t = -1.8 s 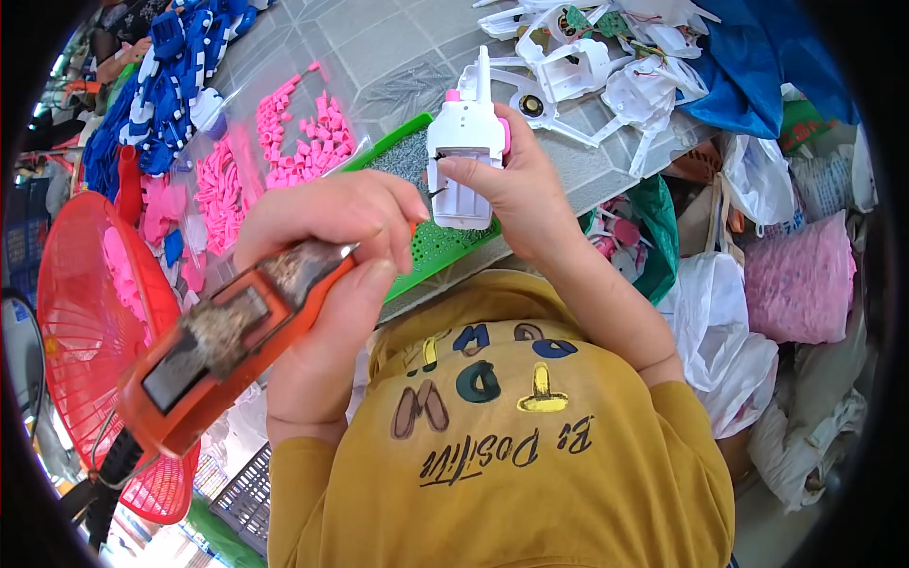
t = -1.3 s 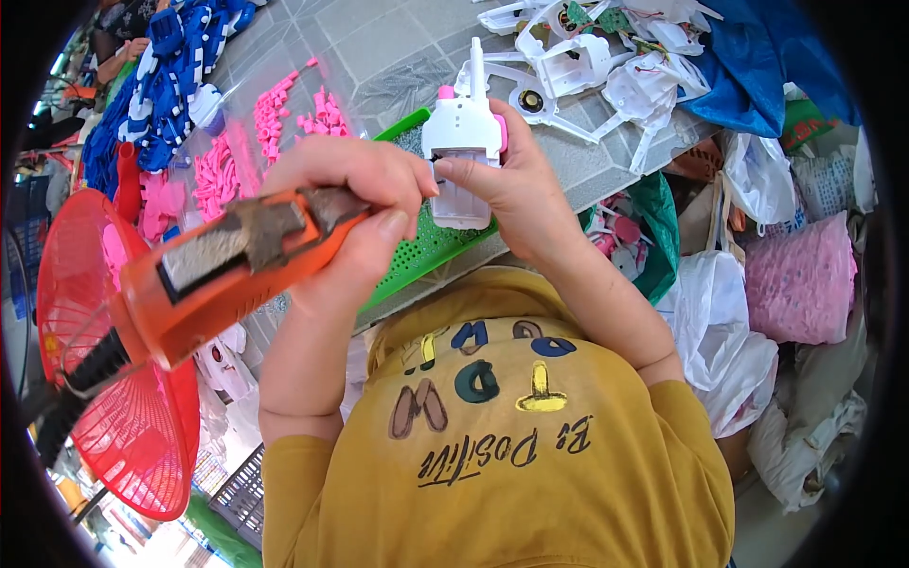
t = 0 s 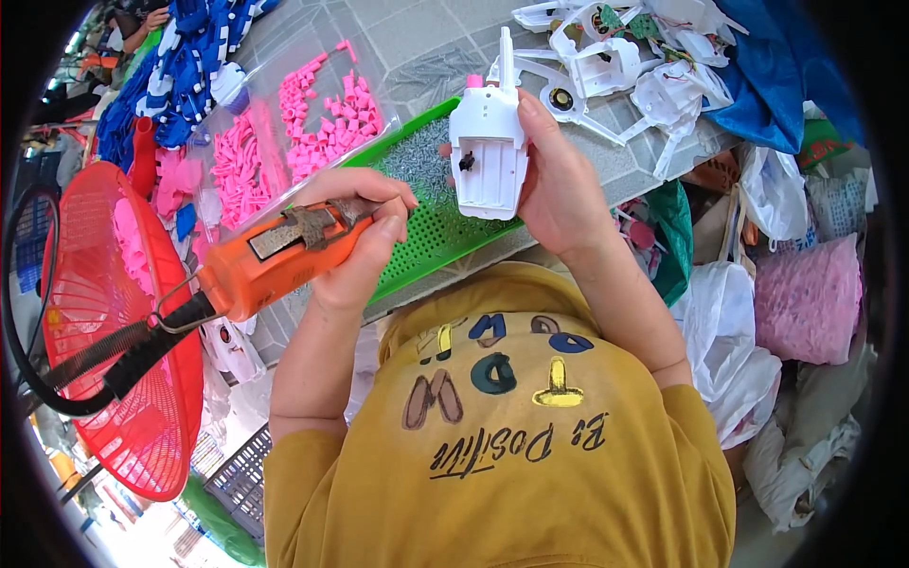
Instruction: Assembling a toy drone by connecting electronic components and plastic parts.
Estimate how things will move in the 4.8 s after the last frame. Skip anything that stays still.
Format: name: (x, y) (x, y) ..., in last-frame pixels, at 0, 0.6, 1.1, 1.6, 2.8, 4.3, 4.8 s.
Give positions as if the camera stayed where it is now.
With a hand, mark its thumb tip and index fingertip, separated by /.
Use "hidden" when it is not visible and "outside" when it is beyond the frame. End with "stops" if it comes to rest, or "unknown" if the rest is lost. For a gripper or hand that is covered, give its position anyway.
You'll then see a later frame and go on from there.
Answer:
orange electric screwdriver: (288, 250) (224, 347) (291, 287) (298, 302) (253, 299) (211, 320) (280, 324)
white toy body with pink knobs: (487, 145) (493, 146) (494, 139) (494, 141) (498, 142) (493, 173) (489, 143)
left hand: (389, 219)/(379, 189) (368, 298)/(339, 243) (497, 233)/(476, 183) (489, 243)/(478, 195) (450, 271)/(419, 189) (366, 303)/(304, 203) (481, 282)/(467, 201)
right hand: (528, 102)/(481, 91) (533, 104)/(478, 97) (537, 102)/(486, 94) (534, 104)/(489, 93) (517, 147)/(495, 95) (493, 171)/(481, 159) (529, 112)/(490, 91)

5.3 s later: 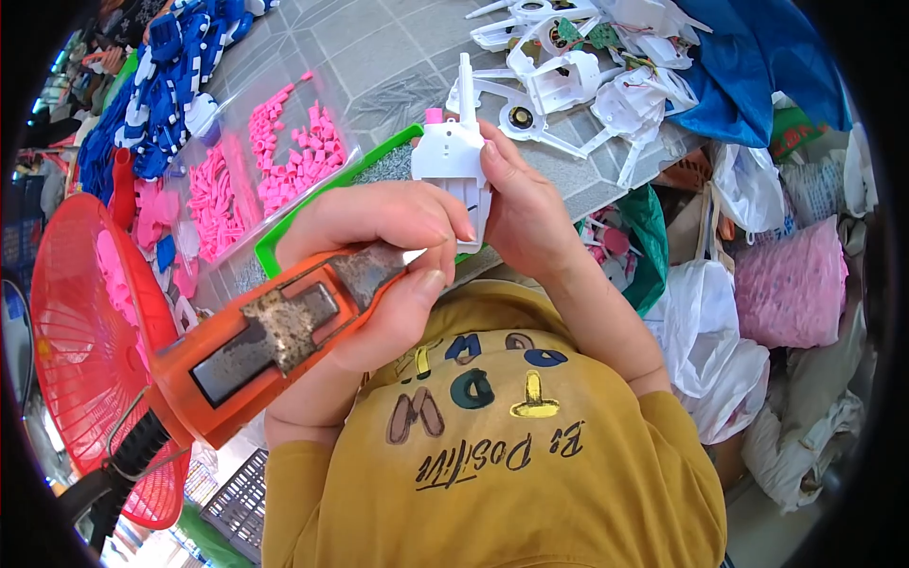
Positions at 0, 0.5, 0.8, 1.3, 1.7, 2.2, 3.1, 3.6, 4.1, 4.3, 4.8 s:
orange electric screwdriver: (277, 334) (329, 345) (231, 427) (178, 416) stops
white toy body with pink knobs: (452, 163) (456, 152) (482, 151) (471, 130) (511, 112) (517, 123) (512, 147) (501, 251) (484, 229) stops
small pink antenna cap: hidden hidden hidden hidden hidden hidden hidden hidden (408, 134) (453, 157) (455, 167)
left hand: (445, 274)/(417, 216) (471, 255)/(462, 227) (362, 480)/(399, 367) (435, 189)/(434, 143) (460, 212)/(460, 173) (470, 127)/(469, 85) (472, 200)/(471, 161) (271, 118)/(274, 113) (383, 138)/(397, 113) (427, 162)/(444, 137) (430, 173)/(449, 147)
right hand: (490, 141)/(449, 121) (493, 139)/(456, 120) (534, 114)/(473, 100) (521, 95)/(462, 94) (544, 132)/(511, 61) (534, 140)/(521, 84) (580, 56)/(538, 36) (502, 142)/(480, 155) (475, 178)/(457, 173) (468, 190)/(458, 169) (458, 197)/(461, 169)

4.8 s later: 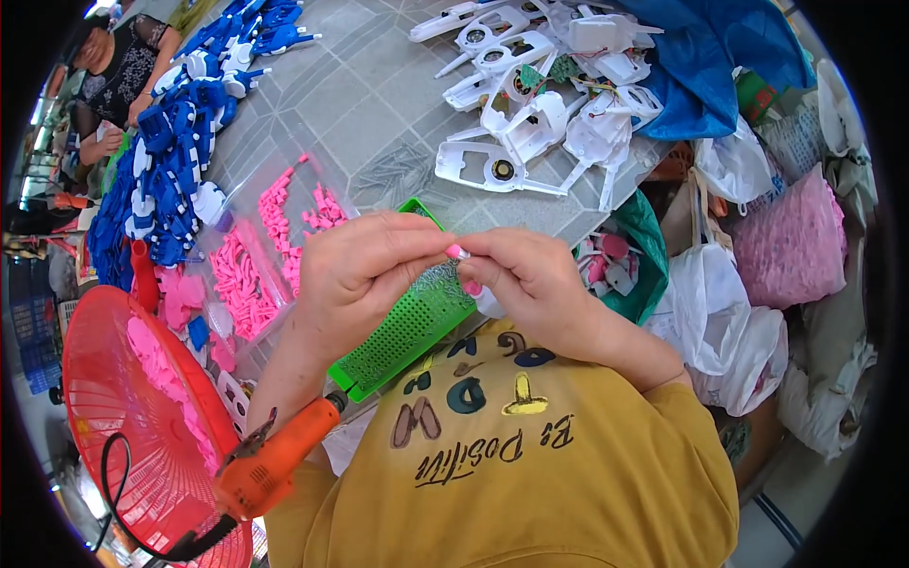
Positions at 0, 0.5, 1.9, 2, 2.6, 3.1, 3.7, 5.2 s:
white toy body with pink knobs: (484, 295) (465, 272) (649, 275) (644, 282) hidden hidden hidden hidden
small pink antenna cap: (453, 251) (454, 271) (690, 236) (680, 243) hidden hidden hidden hidden
white toy shells wired to circuit board: (535, 122) (535, 122) (535, 122) (535, 122) (535, 122) (532, 122) (493, 70) (575, 163)
left hand: (434, 259)/(446, 237) (428, 281)/(444, 262) (466, 272)/(474, 238) (464, 271)/(473, 239) (469, 220)/(463, 198) (490, 109)/(479, 96) (441, 108)/(432, 85) (445, 205)/(436, 178)
right hand: (460, 271)/(458, 247) (459, 283)/(485, 261) (656, 256)/(659, 248) (649, 261)/(653, 254) (659, 194)/(670, 180) (568, 225)/(563, 214) (539, 208)/(542, 183) (633, 148)/(568, 112)

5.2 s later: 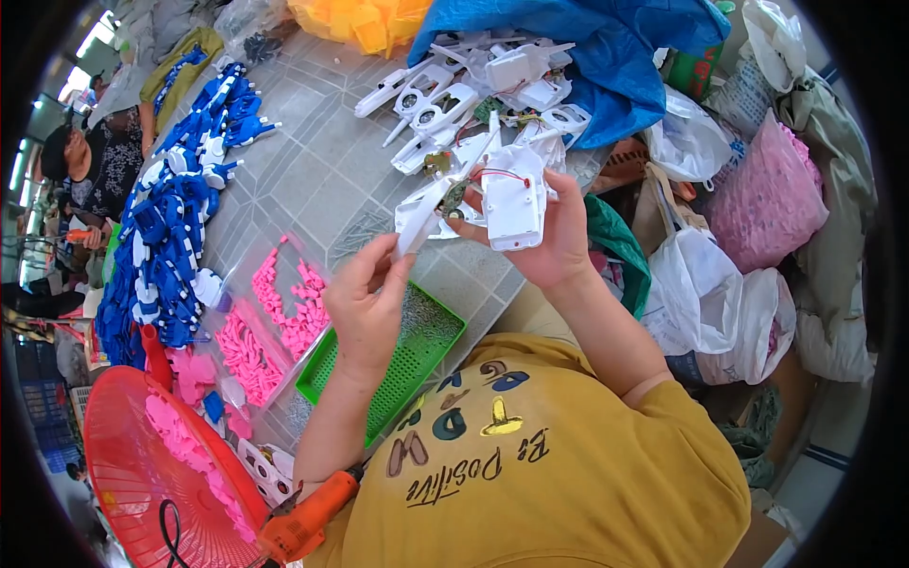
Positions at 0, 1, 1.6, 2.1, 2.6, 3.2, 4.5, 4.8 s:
white toy shells wired to circuit board: (500, 196) (457, 216) (455, 238) (462, 230) (464, 216) (478, 200) (485, 238) (508, 234)
left hand: (402, 259)/(391, 237) (386, 253)/(399, 219) (444, 277)/(414, 223) (408, 260)/(416, 230) (404, 251)/(409, 230) (436, 271)/(413, 226) (382, 254)/(389, 216) (420, 288)/(441, 246)
right hand: (549, 167)/(486, 152) (486, 198)/(447, 183) (471, 205)/(443, 195) (461, 233)/(450, 189) (441, 238)/(476, 179) (457, 231)/(482, 173) (468, 270)/(486, 197) (474, 246)/(516, 196)

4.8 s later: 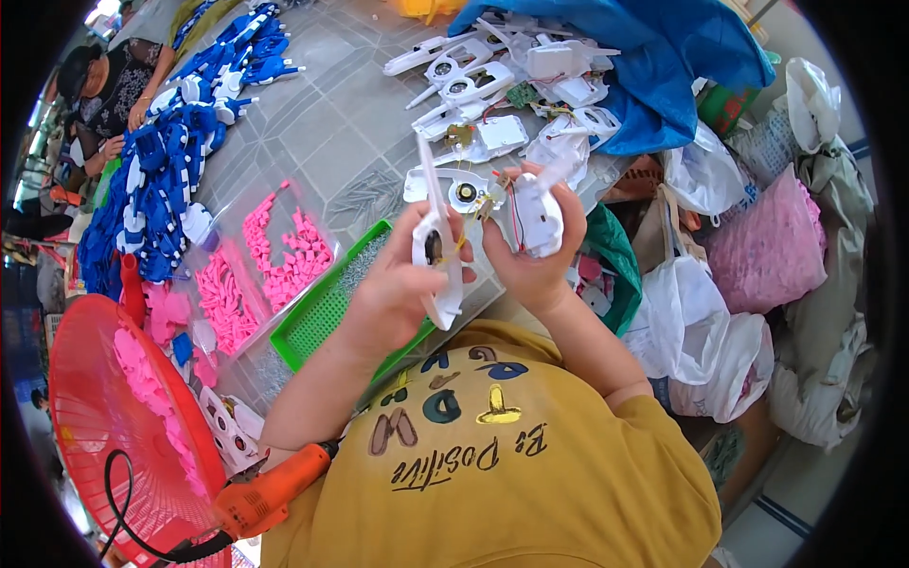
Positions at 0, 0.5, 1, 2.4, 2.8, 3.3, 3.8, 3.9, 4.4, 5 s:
white toy shells wired to circuit board: (528, 217) (529, 236) (503, 213) (472, 260) stops
left hand: (429, 253)/(457, 216) (454, 219)/(471, 216) (425, 221)/(425, 211) (430, 240)/(435, 223) (433, 242)/(437, 226) (438, 236)/(442, 220) (447, 247)/(445, 237) stops
right hand: (487, 224)/(545, 181) (481, 234)/(550, 201) (489, 238)/(523, 168) (473, 238)/(462, 211) (474, 238)/(462, 211) (482, 229)/(470, 209) stops

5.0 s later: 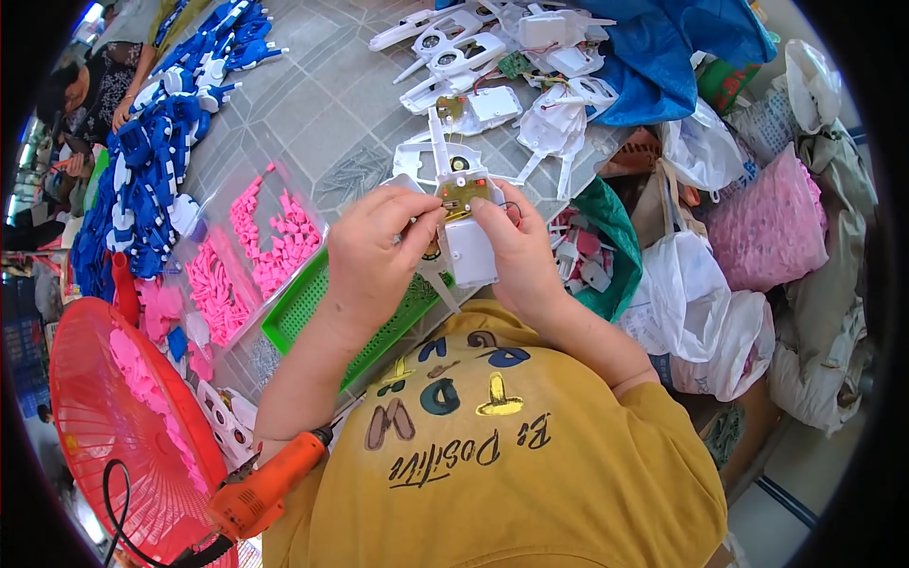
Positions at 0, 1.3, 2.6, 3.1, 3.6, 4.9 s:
orange electric screwdriver: (267, 483) (267, 483) (242, 498) (222, 412) (232, 417) (233, 466)
white toy shells wired to circuit board: (467, 230) (451, 253) (441, 257) (380, 262) (379, 274) (373, 284)
left hand: (436, 218)/(430, 207) (421, 235)/(424, 216) (267, 523)/(234, 491) (266, 406)/(244, 353) (277, 386)/(258, 370) (297, 430)/(267, 404)
right hand: (476, 200)/(465, 180) (463, 209)/(448, 204) (459, 206)/(438, 187) (402, 228)/(389, 217) (399, 239)/(387, 228) (387, 255)/(381, 250)

